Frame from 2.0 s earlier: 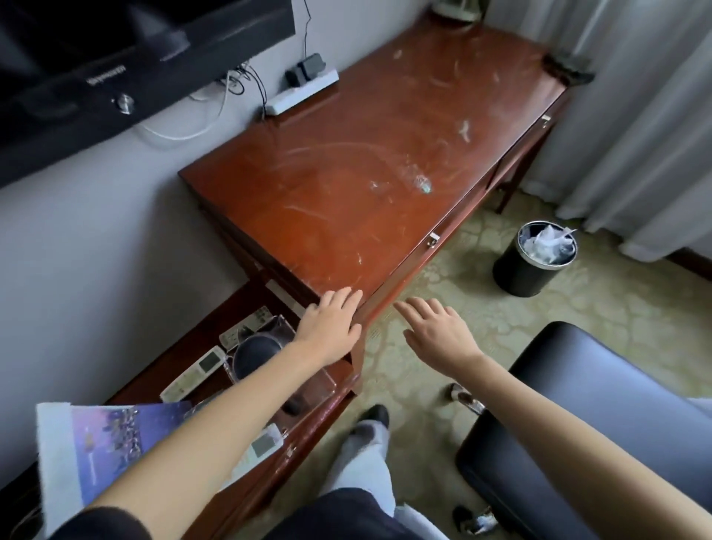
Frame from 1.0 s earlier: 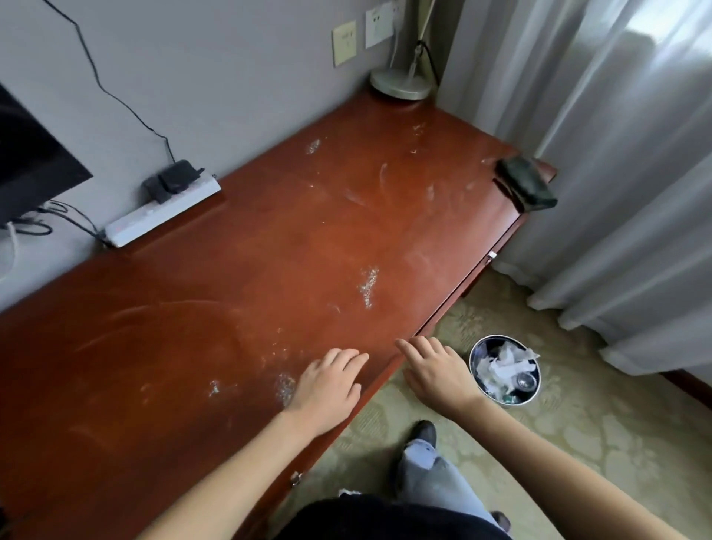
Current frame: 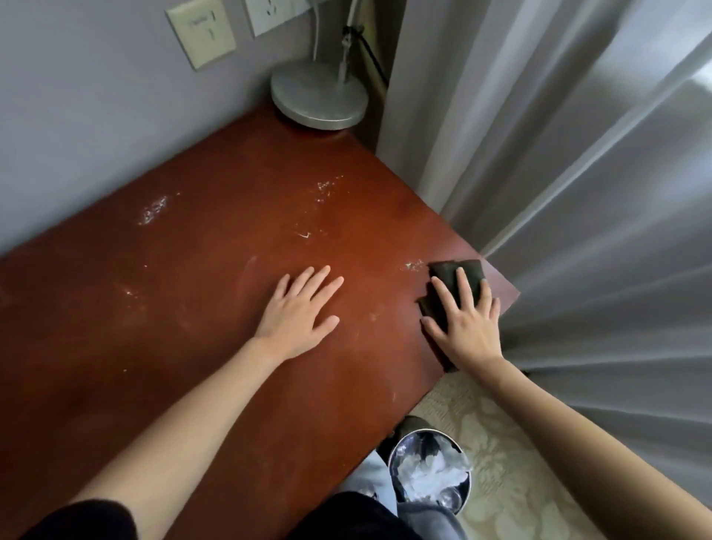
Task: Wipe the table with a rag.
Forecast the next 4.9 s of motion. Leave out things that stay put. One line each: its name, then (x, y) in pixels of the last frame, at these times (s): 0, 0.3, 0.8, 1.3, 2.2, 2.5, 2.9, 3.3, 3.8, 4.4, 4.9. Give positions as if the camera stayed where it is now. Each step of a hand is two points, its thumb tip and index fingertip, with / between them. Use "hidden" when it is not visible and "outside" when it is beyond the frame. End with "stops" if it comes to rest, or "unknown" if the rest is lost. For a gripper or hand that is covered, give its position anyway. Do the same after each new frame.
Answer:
dark olive-green rag: (454, 303) (446, 267) (443, 257) (398, 223) (317, 197) (302, 183) (276, 146) (286, 209) (198, 163) (154, 172) (206, 275)
left hand: (336, 314)/(339, 276) (334, 313)/(345, 279) (332, 309)/(343, 279) (305, 286)/(324, 256) (217, 262)/(236, 230) (216, 259)/(235, 229) (218, 260)/(235, 230) (216, 257)/(229, 223) (191, 286)/(199, 252) (133, 309)/(138, 273) (132, 313)/(132, 278)
right hand: (424, 319)/(437, 286) (423, 269)/(431, 234) (428, 253)/(417, 229) (379, 211)/(381, 186) (306, 214)/(292, 196) (276, 171)/(263, 161) (274, 155)/(264, 132) (299, 223)/(271, 217) (195, 176)/(175, 159) (158, 179)/(138, 167) (229, 281)/(199, 290)

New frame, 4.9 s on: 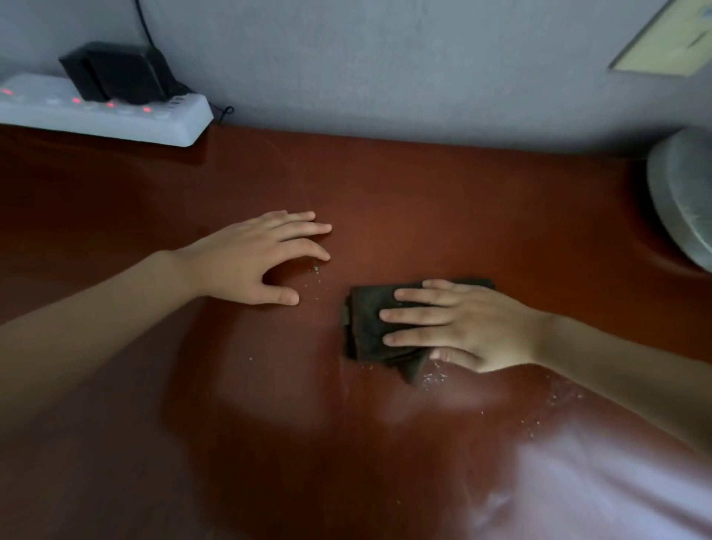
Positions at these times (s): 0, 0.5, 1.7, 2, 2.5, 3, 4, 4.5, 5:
dark olive-green rag: (409, 323) (321, 146) (348, 412) (485, 374) outside (514, 522) outside outside outside
left hand: (305, 297)/(330, 252) (205, 288)/(237, 243) (275, 323)/(304, 284) (322, 366)/(355, 317) (391, 425)/(428, 374) (364, 430)/(413, 388) (393, 482)/(451, 479) (351, 526)/(412, 500) (157, 518)/(230, 471)
right hand: (424, 348)/(384, 329) (306, 151)/(293, 121) (340, 451)/(318, 398) (461, 394)/(461, 344) outside outside/(475, 484) outside outside outside

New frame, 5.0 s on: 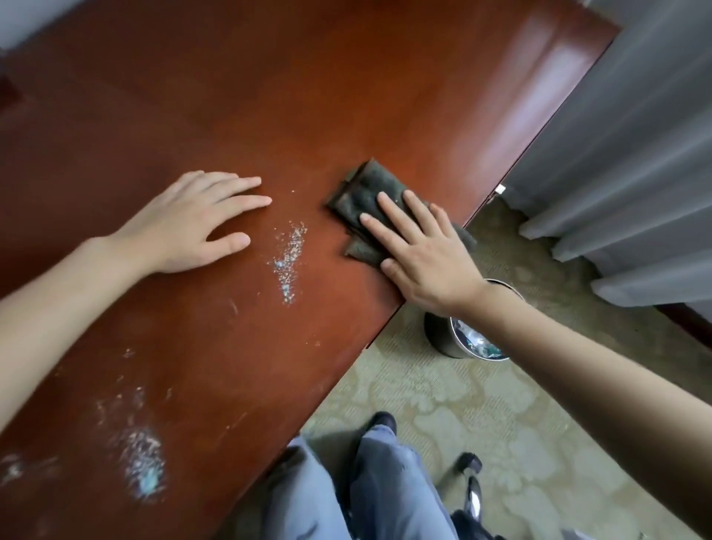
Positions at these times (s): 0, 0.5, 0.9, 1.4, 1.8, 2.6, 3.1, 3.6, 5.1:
dark olive-green rag: (395, 220) (373, 117) (323, 284) (295, 291) (333, 171) (203, 264) (173, 200) (54, 83) (51, 138)
left hand: (249, 236)/(266, 199) (181, 259)/(215, 219) (162, 290)/(198, 250) (129, 287)/(164, 238) (119, 265)/(158, 226) (142, 239)/(163, 209) (206, 213)/(237, 183) (89, 77)/(96, 48) (89, 157)/(113, 124)
right hand: (382, 257)/(371, 219) (346, 137)/(343, 107) (330, 306)/(308, 287) (291, 318)/(267, 291) (338, 183)/(326, 149) (243, 206)/(232, 197) (297, 167)/(284, 133) (235, 152)/(221, 124) (191, 125)/(178, 108)

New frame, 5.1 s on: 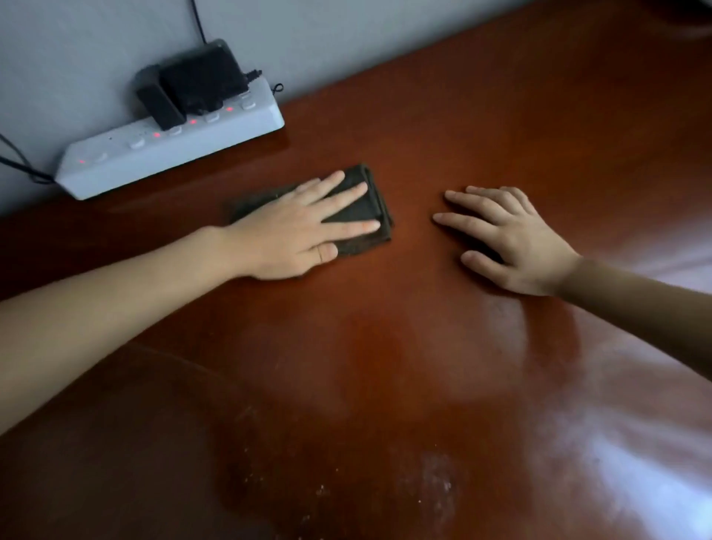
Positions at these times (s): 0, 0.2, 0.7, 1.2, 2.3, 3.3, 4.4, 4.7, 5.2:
dark olive-green rag: (317, 214) (305, 359) (217, 235) (222, 333) (190, 275) (295, 532) outside outside outside
left hand: (342, 243)/(376, 216) (322, 397)/(368, 372) (228, 229)/(260, 198) (237, 362)/(283, 327) (211, 287)/(244, 255) (302, 462)/(342, 456) outside outside outside
right hand: (456, 246)/(437, 212) (455, 246)/(436, 210) (432, 325)/(407, 281) (382, 338)/(356, 296) (355, 326)/(334, 287) (578, 484)/(570, 415) outside outside outside

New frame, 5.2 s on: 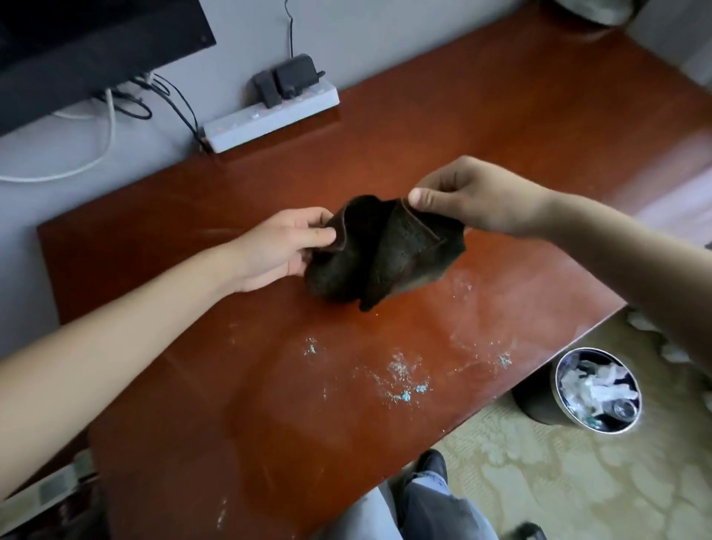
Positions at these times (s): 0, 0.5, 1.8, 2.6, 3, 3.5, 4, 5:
dark olive-green rag: (380, 251) (380, 276) (343, 320) (392, 342) (446, 446) (328, 358) (342, 470) (242, 257)
left hand: (342, 239)/(343, 236) (397, 312)/(416, 269) (332, 350)/(361, 359) (407, 353)/(420, 333) (437, 488)/(461, 479) (310, 366)/(339, 357) (311, 492)/(332, 487) (237, 273)/(254, 262)
right hand: (398, 194)/(404, 227) (489, 269)/(475, 249) (471, 301)/(462, 272) (474, 317)/(461, 284) (475, 316)/(461, 284) (372, 314)/(359, 283) (363, 320)/(350, 293) (297, 244)/(294, 218)

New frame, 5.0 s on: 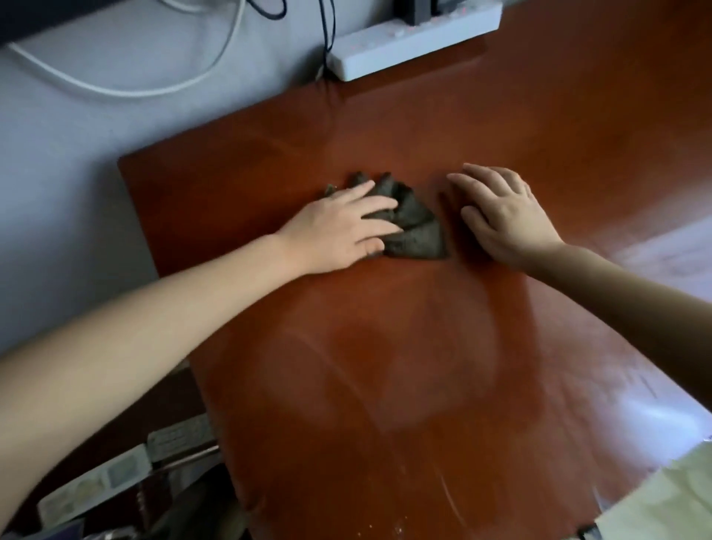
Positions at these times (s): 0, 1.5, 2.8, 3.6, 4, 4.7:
dark olive-green rag: (387, 218) (203, 154) (253, 292) (349, 524) outside (317, 394)
left hand: (385, 238)/(396, 225) (190, 172)/(202, 157) (241, 323)/(255, 294) (332, 536)/(355, 490) outside (306, 414)/(313, 376)
right hand: (465, 206)/(453, 173) (338, 245)/(307, 223) (427, 372)/(400, 329) (499, 442)/(475, 382) (525, 485)/(498, 414) (568, 451)/(553, 400)

